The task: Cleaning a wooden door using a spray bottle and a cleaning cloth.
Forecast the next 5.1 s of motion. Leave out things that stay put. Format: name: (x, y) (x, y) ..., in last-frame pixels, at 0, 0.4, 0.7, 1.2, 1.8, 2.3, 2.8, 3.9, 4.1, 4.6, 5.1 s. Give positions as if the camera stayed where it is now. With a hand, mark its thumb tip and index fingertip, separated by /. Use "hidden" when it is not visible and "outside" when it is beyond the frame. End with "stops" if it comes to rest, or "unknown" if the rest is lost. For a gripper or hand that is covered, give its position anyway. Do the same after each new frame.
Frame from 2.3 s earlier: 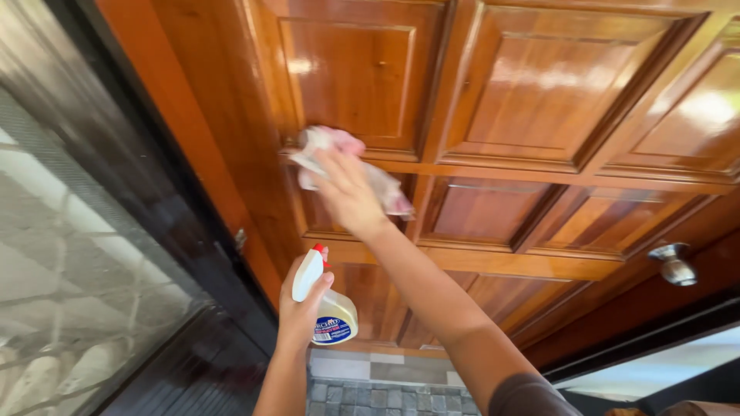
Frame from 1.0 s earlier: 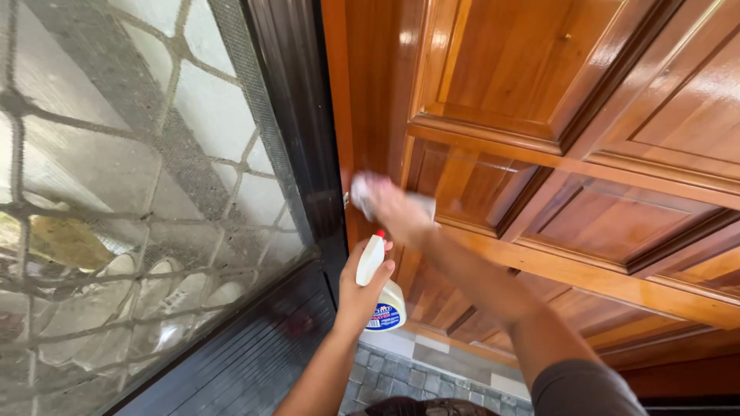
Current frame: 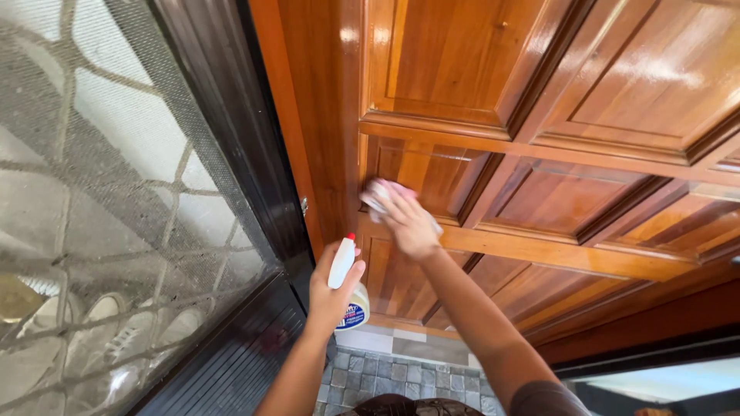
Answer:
white spray bottle with red nozzle: (348, 289) (353, 304) (369, 300) (391, 303) (387, 303) (391, 299) (429, 298) (439, 292) (444, 289) (451, 283) (476, 278)
pink and white cleaning cloth: (391, 201) (439, 180) (387, 213) (457, 234) (473, 202) (533, 203) (531, 200) (537, 239) (542, 210) (532, 212) (679, 210)
left hand: (361, 264)/(353, 246) (366, 279)/(359, 261) (383, 278)/(377, 259) (408, 285)/(405, 265) (403, 283)/(399, 263) (406, 280)/(403, 259) (447, 284)/(446, 261) (457, 278)/(457, 260) (461, 276)/(461, 259) (469, 270)/(469, 254) (496, 267)/(496, 251)
right hand: (389, 224)/(379, 207) (422, 184)/(417, 163) (388, 236)/(373, 214) (445, 250)/(437, 230) (453, 201)/(450, 187) (519, 202)/(517, 191) (534, 211)/(533, 192) (498, 237)/(519, 219) (513, 217)/(534, 200) (515, 217)/(546, 203) (650, 211)/(683, 197)

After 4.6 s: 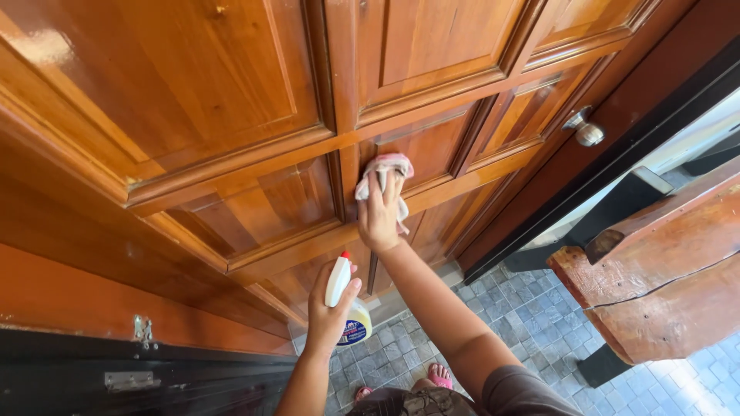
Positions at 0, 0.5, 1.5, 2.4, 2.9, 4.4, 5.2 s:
white spray bottle with red nozzle: (348, 305) (369, 282) (418, 244) (436, 243) (441, 247) (473, 223) (402, 242)
pink and white cleaning cloth: (385, 179) (497, 114) (447, 176) (566, 84) (543, 130) (551, 185) (477, 165)
left hand: (357, 281)/(349, 262) (381, 259)/(373, 242) (430, 226)/(423, 207) (450, 226)/(443, 206) (454, 228)/(448, 210) (495, 213)/(490, 193) (415, 229)/(405, 212)
right hand: (374, 191)/(391, 165) (477, 126)/(494, 101) (436, 197)/(439, 174) (533, 95)/(572, 69) (543, 132)/(565, 109) (586, 167)/(573, 157) (455, 165)/(459, 156)

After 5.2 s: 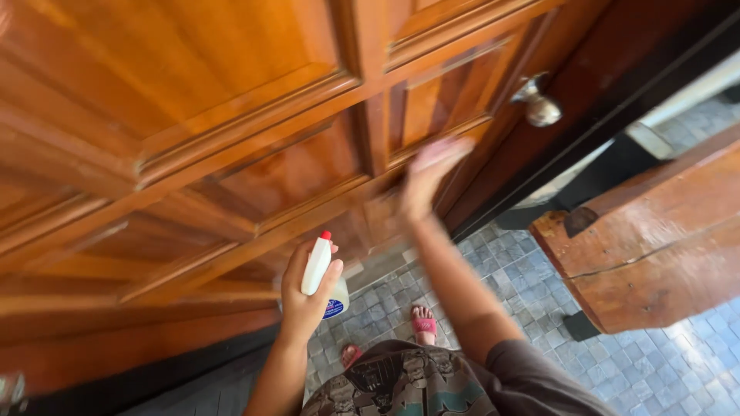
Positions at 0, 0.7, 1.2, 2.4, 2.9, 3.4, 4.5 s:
white spray bottle with red nozzle: (323, 280) (228, 348) (174, 411) outside (219, 398) (306, 331) (342, 301)
pink and white cleaning cloth: (439, 156) (274, 253) (308, 225) (180, 312) (375, 207) (395, 196) (448, 197)
left hand: (339, 263)/(328, 241) (234, 325)/(218, 309) (178, 386)/(161, 370) outside (234, 377)/(222, 355) (324, 320)/(321, 295) (361, 297)/(360, 275)
right hand: (411, 158)/(418, 144) (278, 271)/(265, 260) (293, 247)/(285, 234) (176, 329)/(145, 327) (363, 223)/(362, 205) (378, 201)/(396, 179) (442, 191)/(453, 182)

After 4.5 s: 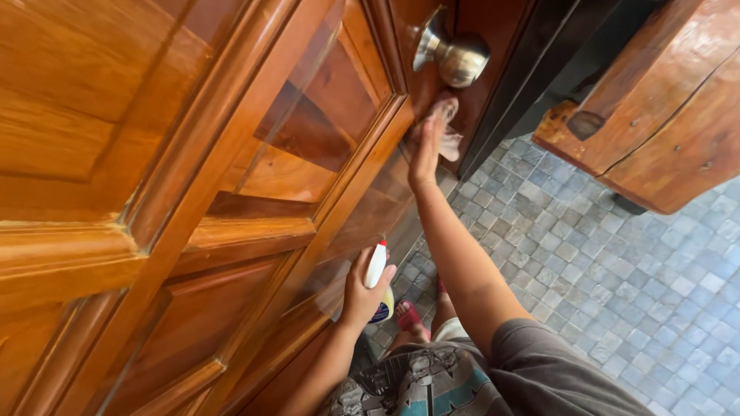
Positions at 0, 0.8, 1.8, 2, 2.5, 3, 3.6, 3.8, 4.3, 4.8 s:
white spray bottle with red nozzle: (378, 281) (379, 296) (386, 277) (385, 276) (387, 304) (375, 331) (360, 371) (380, 305) (345, 374) (330, 368)
pink and white cleaning cloth: (439, 125) (438, 101) (455, 155) (457, 162) (453, 104) (463, 103) (419, 178) (454, 189) (390, 232) (386, 191)
left hand: (393, 269)/(384, 249) (394, 286)/(384, 267) (405, 276)/(396, 255) (403, 274)/(394, 252) (404, 296)/(396, 273) (393, 320)/(385, 293) (377, 358)/(366, 333) (397, 294)/(382, 276) (362, 354)/(347, 331) (348, 356)/(336, 335)
right hand: (429, 123)/(439, 104) (426, 113)/(438, 94) (453, 152)/(454, 149) (456, 154)/(452, 151) (443, 109)/(453, 92) (436, 119)/(451, 84) (400, 190)/(416, 165) (457, 188)/(454, 170) (371, 242)/(381, 218) (361, 206)/(379, 173)

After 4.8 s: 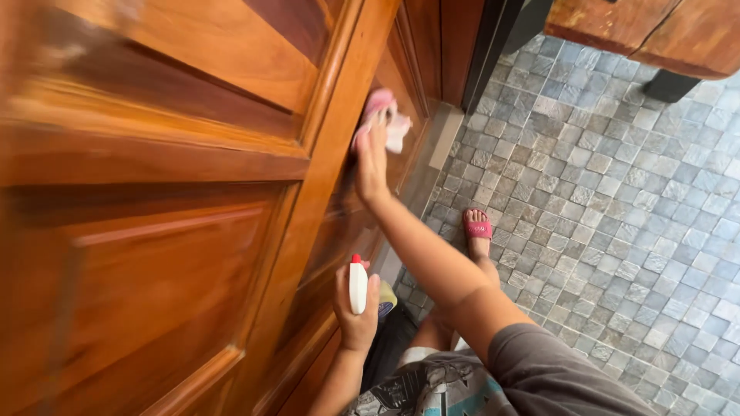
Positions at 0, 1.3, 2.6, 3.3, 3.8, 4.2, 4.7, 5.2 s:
white spray bottle with red nozzle: (362, 291) (368, 278) (362, 307) (366, 300) (366, 299) (369, 324) (371, 304) (369, 297)
pink and white cleaning cloth: (383, 119) (387, 195) (365, 172) (386, 181) (400, 181) (346, 157) (397, 175) (429, 115)
left hand: (376, 278)/(361, 263) (380, 268)/(365, 255) (372, 294)/(358, 281) (377, 289)/(361, 275) (377, 288)/(361, 277) (387, 308)/(362, 291) (382, 293)/(366, 278) (381, 288)/(365, 271)
right hand: (362, 137)/(373, 103) (382, 196)/(387, 190) (338, 222)/(341, 178) (379, 180)/(384, 170) (398, 174)/(397, 169) (317, 203)/(323, 169) (390, 172)/(395, 162) (430, 107)/(423, 111)

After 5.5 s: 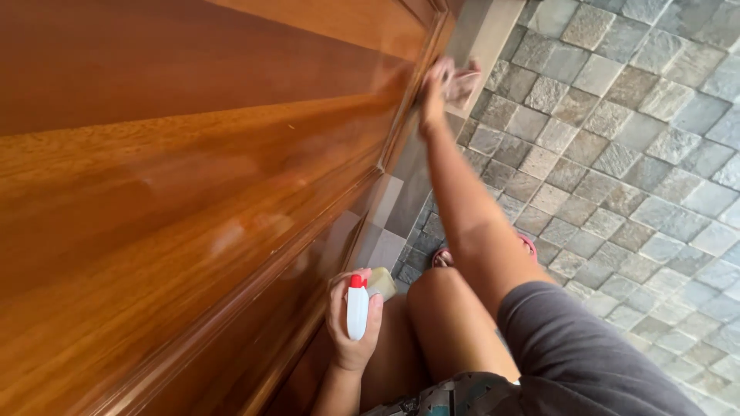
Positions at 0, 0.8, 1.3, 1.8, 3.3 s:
white spray bottle with red nozzle: (361, 306) (360, 308) (358, 315) (348, 313) outside
pink and white cleaning cloth: (451, 81) (446, 39) (379, 154) (408, 103) (447, 360)
left hand: (377, 295)/(359, 272) (375, 298)/(356, 276) (374, 306)/(356, 284) (365, 305)/(345, 283) outside/(390, 406)
right hand: (437, 68)/(431, 72) (424, 46)/(435, 19) (388, 181)/(373, 153) (390, 133)/(383, 105) (484, 370)/(438, 342)

